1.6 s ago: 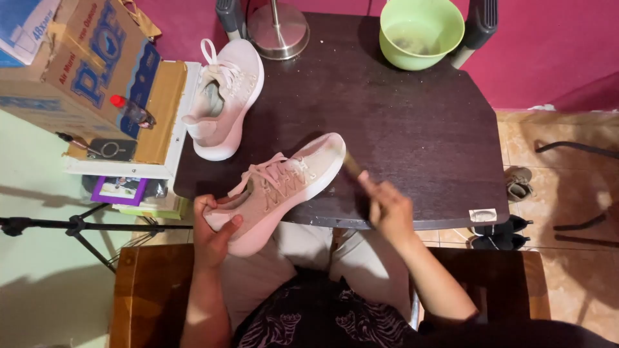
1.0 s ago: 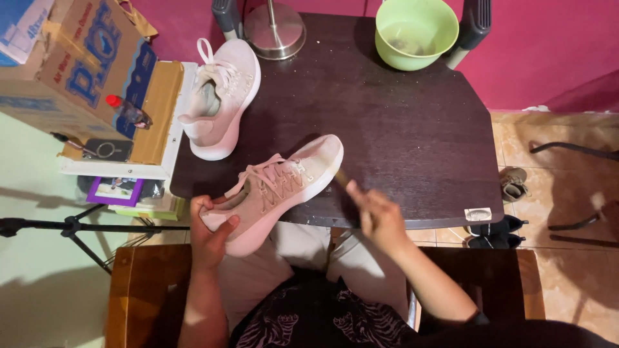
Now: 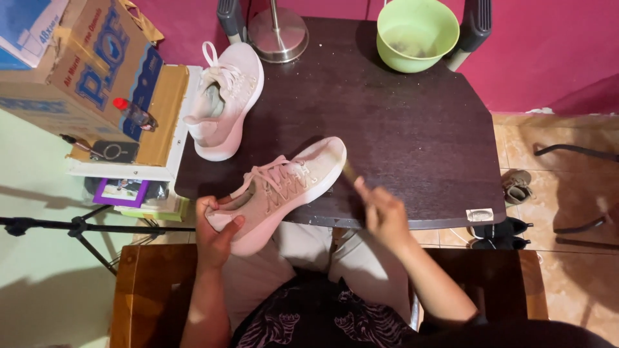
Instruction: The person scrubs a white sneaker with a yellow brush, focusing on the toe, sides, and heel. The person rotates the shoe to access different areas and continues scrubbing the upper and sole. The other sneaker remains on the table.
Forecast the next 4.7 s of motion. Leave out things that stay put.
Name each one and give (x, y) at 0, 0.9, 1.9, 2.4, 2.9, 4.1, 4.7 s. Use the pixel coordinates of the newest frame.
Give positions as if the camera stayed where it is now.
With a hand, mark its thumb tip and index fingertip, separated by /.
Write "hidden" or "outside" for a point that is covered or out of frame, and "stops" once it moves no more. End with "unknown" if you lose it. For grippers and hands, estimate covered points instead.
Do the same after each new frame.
white sneaker: (277, 194) (281, 195) (291, 196) (296, 196) (304, 195) (282, 170) (311, 171)
yellow toothbrush: (350, 172) (363, 164) (360, 175) (360, 165) (353, 152) (387, 156) (345, 219)
left hand: (244, 216)/(216, 208) (253, 222)/(225, 218) (268, 236)/(249, 213) (272, 240)/(252, 235) (282, 240)/(266, 246) (306, 221)/(282, 222) (305, 219)/(287, 204)
right hand: (370, 200)/(357, 183) (383, 193)/(371, 180) (381, 209)/(371, 186) (380, 198)/(369, 174) (375, 187)/(363, 160) (399, 196)/(393, 169) (362, 250)/(354, 234)

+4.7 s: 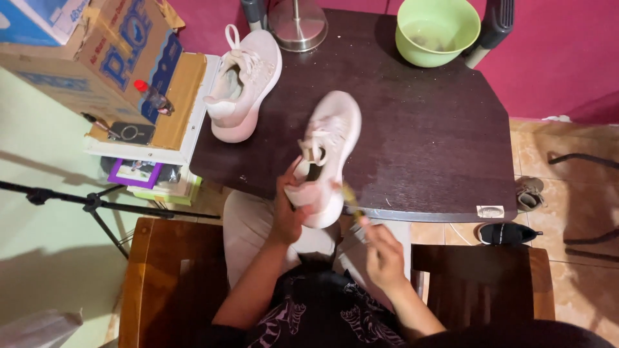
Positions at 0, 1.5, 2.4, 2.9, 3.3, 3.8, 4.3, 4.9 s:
white sneaker: (325, 157) (334, 156) (333, 159) (335, 160) stops
yellow toothbrush: (355, 208) (336, 193) (339, 192) (334, 202) (329, 209) (330, 210) (334, 208) (322, 215)
left hand: (317, 204)/(299, 188) (276, 182)/(288, 174) (277, 179)/(290, 171) stops
right hand: (370, 239)/(363, 223) (361, 216)/(347, 202) (365, 219)/(351, 205) (358, 226)/(340, 214) (355, 227)/(338, 216) (357, 234)/(339, 220) (361, 233)/(344, 221) (350, 235)/(335, 223)

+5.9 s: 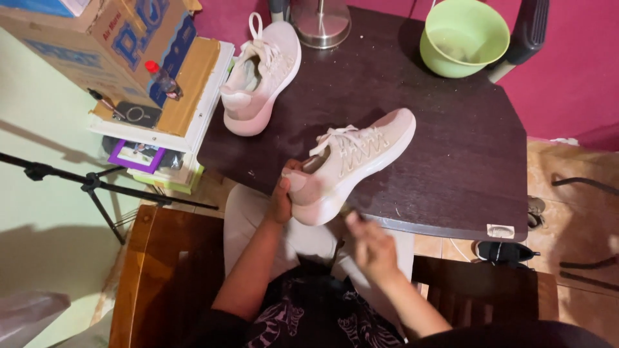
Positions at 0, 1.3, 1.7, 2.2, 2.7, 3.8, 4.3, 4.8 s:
white sneaker: (348, 163) (364, 185) (358, 182) (359, 185) (362, 182) (356, 178) (359, 188) (357, 191)
yellow toothbrush: (344, 208) (453, 206) (432, 188) (381, 206) (378, 206) (404, 207) (381, 203) (381, 205)
left hand: (283, 179)/(302, 172) (390, 197)/(363, 155) (375, 173)/(375, 156) (371, 168)/(376, 162) (366, 165)/(374, 162) (367, 160)/(373, 153) (364, 190)/(372, 168) (362, 204)/(370, 171)
right hand: (359, 234)/(347, 219) (426, 255)/(460, 219) (426, 220)/(436, 195) (397, 243)/(390, 224) (397, 242)/(389, 222) (414, 247)/(408, 227) (395, 240)/(388, 220) (394, 240)/(387, 221)

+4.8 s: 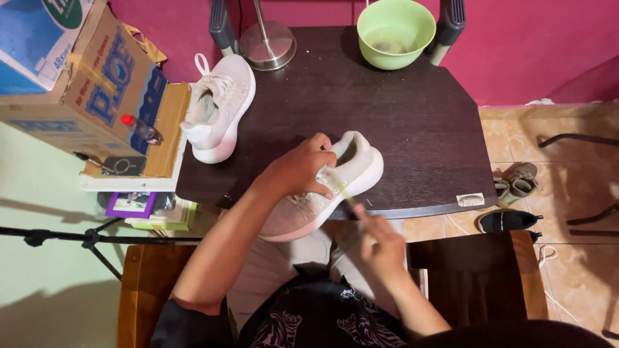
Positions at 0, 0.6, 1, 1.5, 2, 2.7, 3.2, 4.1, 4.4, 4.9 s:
yellow toothbrush: (349, 198) (374, 180) (343, 201) (349, 204) (348, 205) (372, 188) (375, 187) (383, 186) (375, 186) (390, 179)
left hand: (329, 202)/(330, 169) (324, 197)/(337, 157) (315, 167)/(337, 147) (314, 160)/(332, 143) (325, 181)/(330, 164) (325, 190)/(333, 164) stops
right hand: (368, 229)/(357, 212) (385, 212)/(380, 194) (363, 232)/(352, 217) (371, 234)/(358, 218) (370, 233)/(358, 219) (384, 221)/(378, 202) (385, 222)/(380, 202) (393, 214)/(388, 198) (386, 215)/(381, 199) (395, 210)/(393, 193)

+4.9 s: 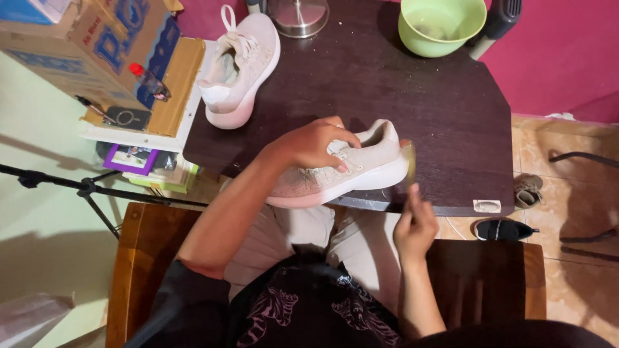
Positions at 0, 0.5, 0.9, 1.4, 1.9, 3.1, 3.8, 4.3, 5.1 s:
yellow toothbrush: (412, 172) (406, 174) (372, 189) (394, 180) (394, 183) (403, 175) (407, 175) (408, 177) (375, 189)
right hand: (411, 204)/(413, 187) (406, 205)/(408, 190) (385, 220)/(378, 203) (397, 214)/(397, 195) (397, 214)/(398, 198) (404, 210)/(405, 191) (410, 205)/(409, 190) (411, 207)/(409, 192) (388, 215)/(379, 200)

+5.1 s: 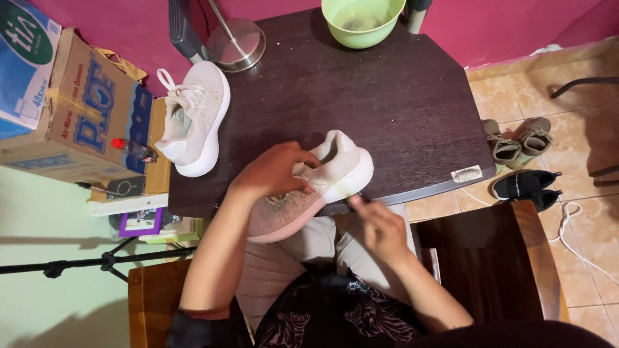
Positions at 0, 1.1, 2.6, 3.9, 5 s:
white sneaker: (309, 189) (308, 188) (306, 188) (298, 198) (297, 195)
yellow toothbrush: (347, 193) (369, 178) (367, 179) (344, 178) (344, 174)
left hand: (310, 195)/(316, 170) (308, 190)/(315, 164) (311, 189)/(312, 155) (294, 167)/(301, 149) (289, 163)/(297, 137)
right hand: (368, 215)/(353, 204) (386, 207)/(377, 192) (381, 205)/(373, 191) (367, 201)/(353, 191) (366, 199)/(351, 187)

